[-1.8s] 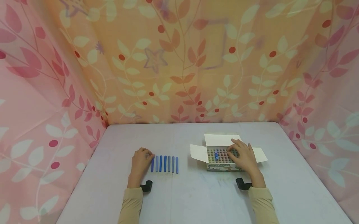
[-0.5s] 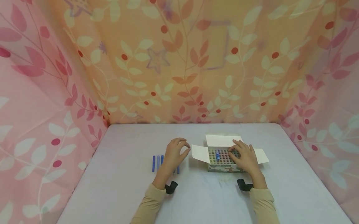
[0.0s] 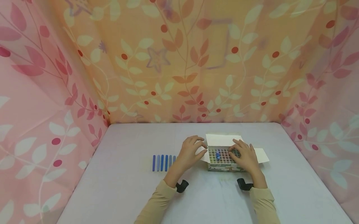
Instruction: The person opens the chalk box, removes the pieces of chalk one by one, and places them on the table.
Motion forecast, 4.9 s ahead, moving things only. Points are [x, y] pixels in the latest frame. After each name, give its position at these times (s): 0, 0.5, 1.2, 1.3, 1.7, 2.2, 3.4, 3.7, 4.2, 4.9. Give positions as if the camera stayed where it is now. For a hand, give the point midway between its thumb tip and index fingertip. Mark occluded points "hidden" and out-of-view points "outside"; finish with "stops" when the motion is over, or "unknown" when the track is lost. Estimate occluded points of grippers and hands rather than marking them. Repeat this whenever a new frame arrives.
lavender chalk stick: [218, 152] [218, 152] [218, 152] [218, 152] [218, 152] [218, 150] [197, 148] [191, 149] [179, 149] [161, 151]
left hand: [206, 151] [214, 153] [217, 153] [218, 153] [218, 154] [218, 150] [197, 146] [189, 147] [177, 148] [158, 149]

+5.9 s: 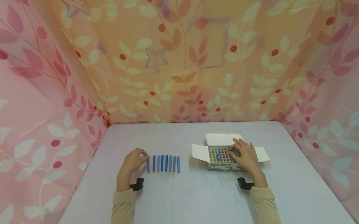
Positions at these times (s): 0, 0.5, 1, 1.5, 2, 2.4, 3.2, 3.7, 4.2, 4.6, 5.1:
left hand: [146, 158] [147, 156] [148, 157] [150, 155] [159, 152] [167, 149] [193, 150] [209, 154] [216, 155] stops

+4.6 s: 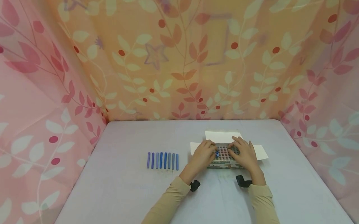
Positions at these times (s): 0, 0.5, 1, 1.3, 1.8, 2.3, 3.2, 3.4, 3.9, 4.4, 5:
bright blue chalk stick: [217, 152] [217, 153] [217, 152] [218, 151] [217, 149] [214, 143] [190, 143] [185, 143] [173, 143] [165, 144] [152, 148]
left hand: [217, 152] [217, 153] [218, 153] [218, 150] [218, 147] [213, 141] [190, 140] [184, 140] [172, 141] [163, 141] [150, 143]

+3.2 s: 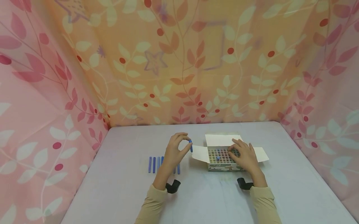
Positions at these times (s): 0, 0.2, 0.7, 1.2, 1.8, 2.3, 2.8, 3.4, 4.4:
bright blue chalk stick: [191, 146] [186, 146] [174, 147] [165, 148] [153, 152] [146, 162] [145, 165] stops
left hand: [190, 143] [184, 144] [172, 144] [164, 145] [151, 147] [145, 155] stops

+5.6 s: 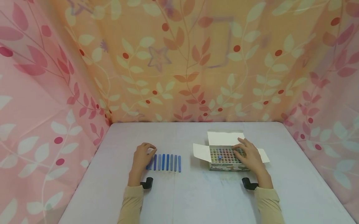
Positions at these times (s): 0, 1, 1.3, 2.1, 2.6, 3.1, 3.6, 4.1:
light blue chalk stick: [220, 157] [220, 157] [220, 157] [219, 156] [218, 154] [218, 153] [209, 150] [196, 150]
left hand: [155, 150] [206, 152] [215, 154] [220, 158] [220, 155] [218, 150] [209, 148] [195, 147]

